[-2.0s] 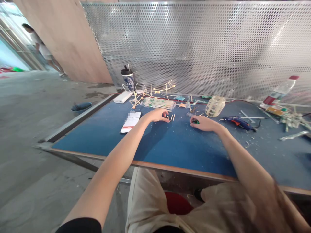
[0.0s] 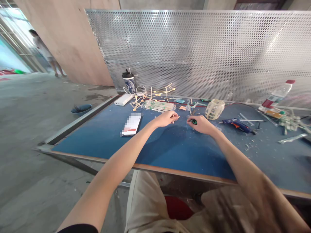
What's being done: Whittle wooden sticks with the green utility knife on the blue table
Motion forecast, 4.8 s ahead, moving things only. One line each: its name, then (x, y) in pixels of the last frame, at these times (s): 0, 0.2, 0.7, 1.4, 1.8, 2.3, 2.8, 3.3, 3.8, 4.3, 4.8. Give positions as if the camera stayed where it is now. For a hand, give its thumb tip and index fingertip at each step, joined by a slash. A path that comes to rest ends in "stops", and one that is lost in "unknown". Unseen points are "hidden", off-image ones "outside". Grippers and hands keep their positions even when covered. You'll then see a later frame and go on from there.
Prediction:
short wooden stick: (177, 117) (183, 120) (183, 125) stops
left hand: (178, 118)/(177, 121) (183, 122)/(184, 123) (187, 129)/(184, 124) (187, 132)/(186, 116) (186, 132)/(186, 116) (187, 132)/(186, 124) (186, 130)/(184, 129) (187, 129)/(183, 130) (187, 128)/(184, 129) stops
right hand: (189, 123)/(187, 124) (187, 123)/(185, 123) (186, 124)/(185, 123) (186, 125)/(184, 124) (185, 126)/(183, 126) (187, 126)/(185, 126) (187, 127)/(185, 128) (187, 126)/(185, 124) (188, 124)/(186, 125) (188, 125)/(187, 126) (191, 123)/(189, 118)

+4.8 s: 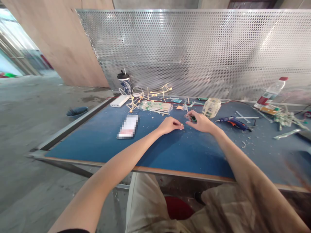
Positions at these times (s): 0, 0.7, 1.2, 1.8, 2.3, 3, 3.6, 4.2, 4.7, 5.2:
short wooden stick: (182, 126) (182, 124) (184, 116) (186, 119) stops
left hand: (184, 128)/(183, 128) (185, 126)/(183, 128) (185, 117)/(185, 116) (185, 120)/(187, 118) (185, 120)/(187, 119) (187, 120)/(188, 119) stops

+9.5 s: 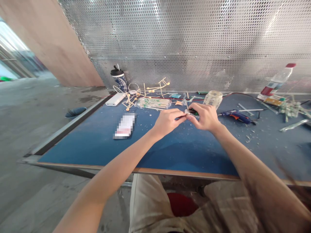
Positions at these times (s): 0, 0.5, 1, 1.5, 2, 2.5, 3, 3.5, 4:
green utility knife: (194, 112) (196, 110) (197, 109) (196, 109) (202, 106) (195, 109) (200, 105) (197, 102) (184, 102)
short wooden stick: (186, 115) (187, 113) (187, 112) (187, 112) (187, 111) (176, 113) (168, 116) stops
left hand: (187, 117)/(187, 117) (188, 116)/(190, 115) (188, 116)/(190, 114) (188, 115)/(188, 113) (187, 114)/(188, 112) (179, 115)/(177, 115) (170, 116)/(168, 115) (171, 119)/(167, 119) (171, 120)/(168, 119)
right hand: (186, 116)/(189, 112) (188, 114)/(191, 111) (188, 113)/(191, 110) (188, 113)/(191, 110) (193, 108)/(194, 107) (190, 112)/(190, 109) (198, 108)/(199, 107) (193, 105)/(196, 110) (188, 111)/(191, 110)

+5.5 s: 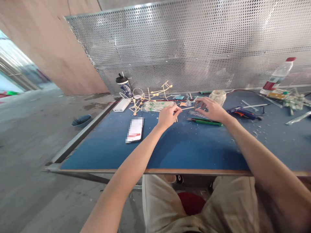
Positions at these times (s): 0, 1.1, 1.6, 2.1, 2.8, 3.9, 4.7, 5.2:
right hand: (197, 110)/(195, 101) (193, 113)/(189, 113) (192, 114)/(189, 113) (192, 114)/(189, 114) (192, 111)/(190, 115) (190, 111)/(191, 117) stops

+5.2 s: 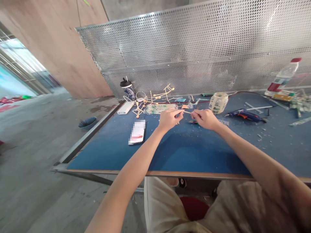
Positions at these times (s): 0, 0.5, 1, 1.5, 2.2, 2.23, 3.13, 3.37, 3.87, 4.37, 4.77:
longer wooden stick: (188, 112) (188, 110) (188, 112) (188, 111) (188, 109) (189, 110) (191, 113) (190, 118) (183, 110) (177, 106) (180, 105)
clear plastic ruler: (223, 122) (223, 122) (223, 122) (223, 122) (223, 122) (223, 122) (223, 122) (223, 122) (206, 118) (204, 116) (197, 93)
left hand: (183, 112)/(184, 111) (183, 110)/(184, 109) (183, 112)/(184, 114) (183, 110)/(185, 111) (180, 110)/(181, 110) (181, 110)/(181, 110) (165, 102)/(167, 100) (188, 118)/(190, 117) (185, 114)/(183, 115) (182, 110)/(182, 110) (184, 112)/(183, 110)
right hand: (193, 114)/(194, 120) (193, 111)/(198, 120) (193, 114)/(193, 117) (194, 113)/(196, 119) (194, 113)/(197, 119) (195, 113)/(197, 119) (195, 114)/(194, 117) (192, 117)/(190, 118) (213, 121)/(218, 120) (209, 117)/(216, 116) (198, 103)/(202, 107)

